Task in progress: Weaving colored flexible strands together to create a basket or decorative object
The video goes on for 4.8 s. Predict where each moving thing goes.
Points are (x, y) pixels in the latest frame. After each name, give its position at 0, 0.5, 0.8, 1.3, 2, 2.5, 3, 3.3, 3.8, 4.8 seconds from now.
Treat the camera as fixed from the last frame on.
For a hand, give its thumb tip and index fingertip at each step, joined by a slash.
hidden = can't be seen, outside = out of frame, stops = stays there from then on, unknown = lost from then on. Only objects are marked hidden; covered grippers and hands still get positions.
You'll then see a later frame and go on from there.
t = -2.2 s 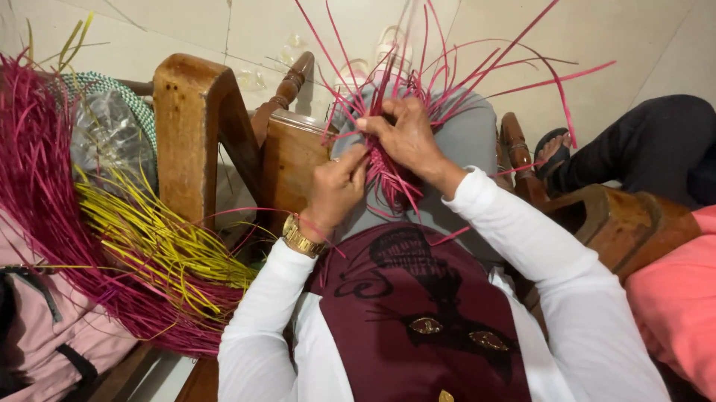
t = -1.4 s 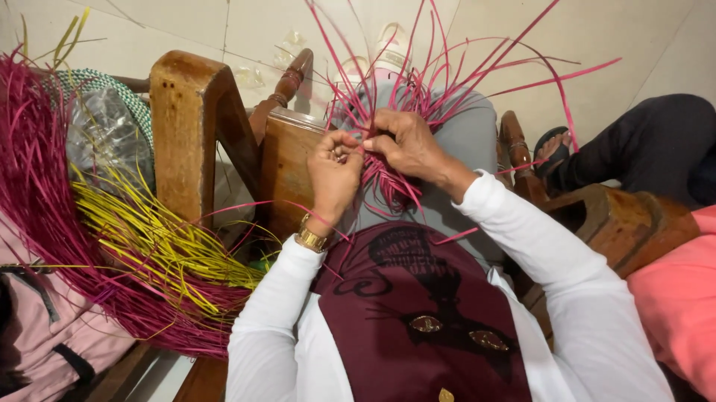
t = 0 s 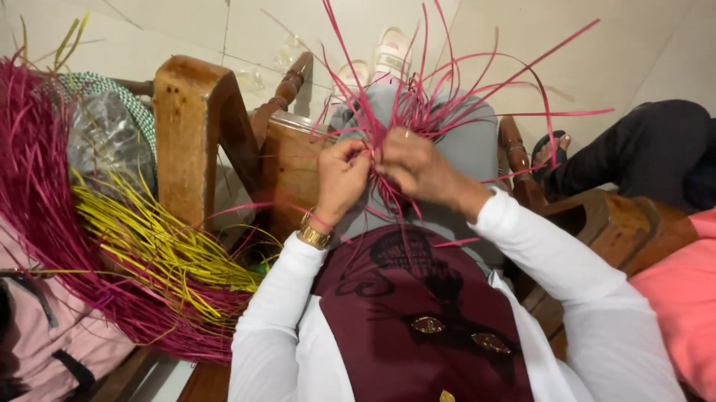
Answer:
pink woven piece with loose ends: (389, 162) (392, 160) (393, 156) (398, 153) (396, 172) (392, 174) (396, 169) (394, 178) (393, 170) (384, 177)
left hand: (365, 154)/(371, 152) (372, 151)/(374, 145) (373, 145)/(375, 148) (379, 147)/(382, 151) (379, 163)/(383, 169) (373, 160)/(382, 164) (369, 175)/(376, 175) (373, 162)/(374, 164) (371, 160)/(367, 183) (313, 125)/(318, 129)
right hand: (374, 165)/(381, 169) (384, 153)/(378, 141) (381, 171)/(375, 172) (380, 185)/(384, 182) (378, 159)/(377, 157) (384, 143)/(383, 146) (355, 169)/(354, 167) (384, 154)/(378, 155) (393, 178)/(384, 182) (370, 214)/(384, 205)

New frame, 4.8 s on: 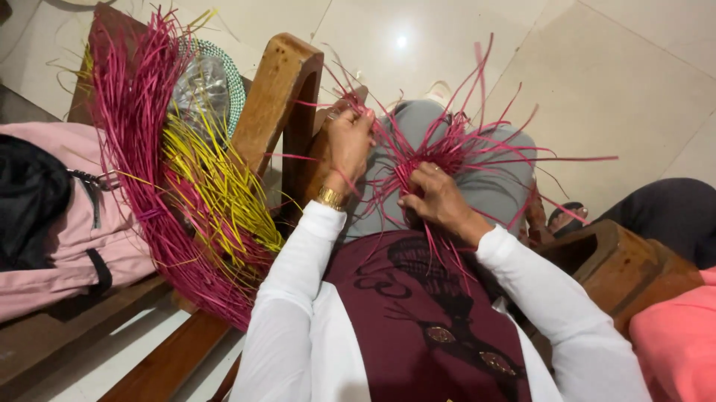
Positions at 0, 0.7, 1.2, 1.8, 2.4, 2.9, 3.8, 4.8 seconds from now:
bundle of pink strands: (145, 190) (145, 190) (145, 190) (145, 190) (156, 176) (173, 163) (201, 188) (165, 184)
left hand: (372, 111)/(374, 116) (379, 232)/(384, 212) (135, 191)/(143, 186) (66, 184)/(70, 175) (132, 148)/(130, 166) (156, 160)/(150, 150) (215, 160)/(212, 153) (362, 190)/(371, 157)
right hand: (399, 199)/(414, 192) (405, 204)/(418, 188) (478, 191)/(495, 177) (500, 303)/(488, 262) (478, 240)/(513, 250) (431, 207)/(452, 206) (228, 103)/(218, 98) (380, 178)/(353, 190)

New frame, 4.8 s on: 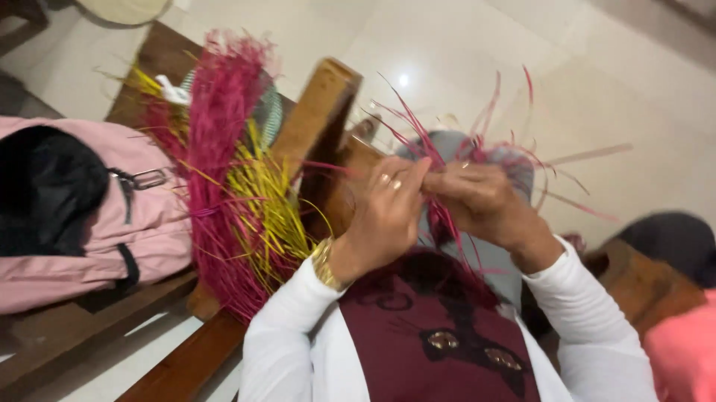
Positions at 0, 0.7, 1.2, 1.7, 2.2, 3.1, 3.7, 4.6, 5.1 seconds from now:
pink woven piece with loose ends: (450, 201) (450, 201) (450, 201) (450, 201) (448, 192) (439, 196) (434, 197) (440, 194) (440, 193)
single pink strand: (358, 173) (586, 155) (461, 196) (523, 164) (450, 126) (437, 169) hidden hidden hidden
left hand: (416, 189)/(429, 159) (413, 175)/(418, 179) (444, 205)/(451, 207) (405, 181)/(407, 182) (436, 131)/(441, 130) (430, 172)/(427, 169) (430, 174)/(434, 174) (437, 167)/(438, 167) (433, 166)/(433, 168)
right hand: (435, 179)/(410, 187) (591, 152)/(587, 147) (489, 184)/(476, 175) unknown

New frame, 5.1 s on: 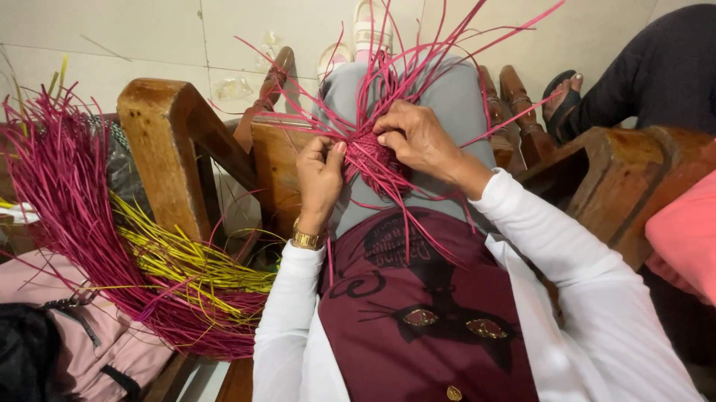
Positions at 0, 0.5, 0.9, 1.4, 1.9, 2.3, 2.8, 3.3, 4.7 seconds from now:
bundle of pink strands: (95, 266) (95, 266) (95, 266) (95, 266) (95, 266) (154, 318) (132, 347) (125, 339) (125, 339)
left hand: (340, 143)/(341, 147) (337, 144)/(337, 147) (318, 211)/(322, 205) outside (147, 394)/(146, 389) (149, 347)/(119, 356) (130, 374)/(79, 378) (117, 294)/(117, 278) (81, 262)/(87, 264)
right hand: (379, 137)/(372, 133) (373, 141)/(372, 134) (321, 258)/(298, 193) (322, 152)/(310, 155) (314, 185)/(308, 185) (277, 266)/(271, 261) (291, 237)/(287, 233) (299, 225)/(299, 221) (333, 217)/(331, 212)

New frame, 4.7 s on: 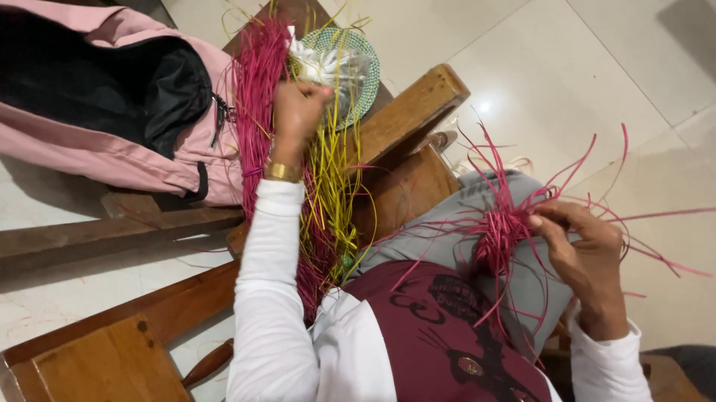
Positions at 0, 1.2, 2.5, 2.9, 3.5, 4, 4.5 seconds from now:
single yellow strand: hidden (607, 240) (496, 227) (496, 249) (540, 232) (531, 195) (520, 151)
left hand: (331, 95)/(333, 100) (454, 213)/(457, 214) (458, 263)/(458, 269) (478, 252)/(488, 251) (469, 260)/(470, 265) (480, 211)/(486, 196) (531, 194)/(537, 201)
right hand: (533, 216)/(537, 212) (715, 256)/(694, 267) (709, 251)/outside (507, 257)/(507, 254) (639, 226)/(637, 225) (640, 211)/(630, 203) (556, 213)/(561, 212)

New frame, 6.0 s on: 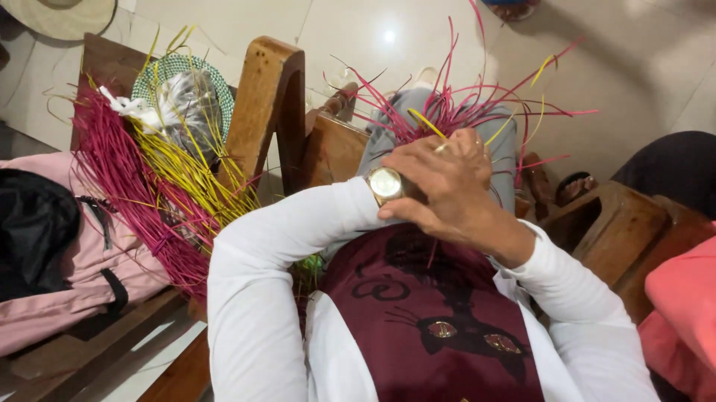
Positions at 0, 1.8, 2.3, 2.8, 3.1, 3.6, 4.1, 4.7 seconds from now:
single yellow strand: (425, 121) (422, 115) (412, 116) (438, 123) (457, 129) (467, 14) (483, 36) (406, 2)
left hand: (472, 158)/(466, 167) (439, 136)/(430, 142) (472, 147)/(476, 150) (446, 147)/(451, 150) (433, 148)/(439, 153) (381, 74)/(391, 80) (382, 87)/(390, 92) (381, 101)/(379, 88)
right hand: (379, 213)/(381, 165) (393, 217)/(399, 166) (479, 121)/(469, 107) (451, 149)/(450, 143) (500, 104)/(496, 101) (470, 128)/(465, 133) (468, 149)/(459, 148) (507, 89)/(550, 59)

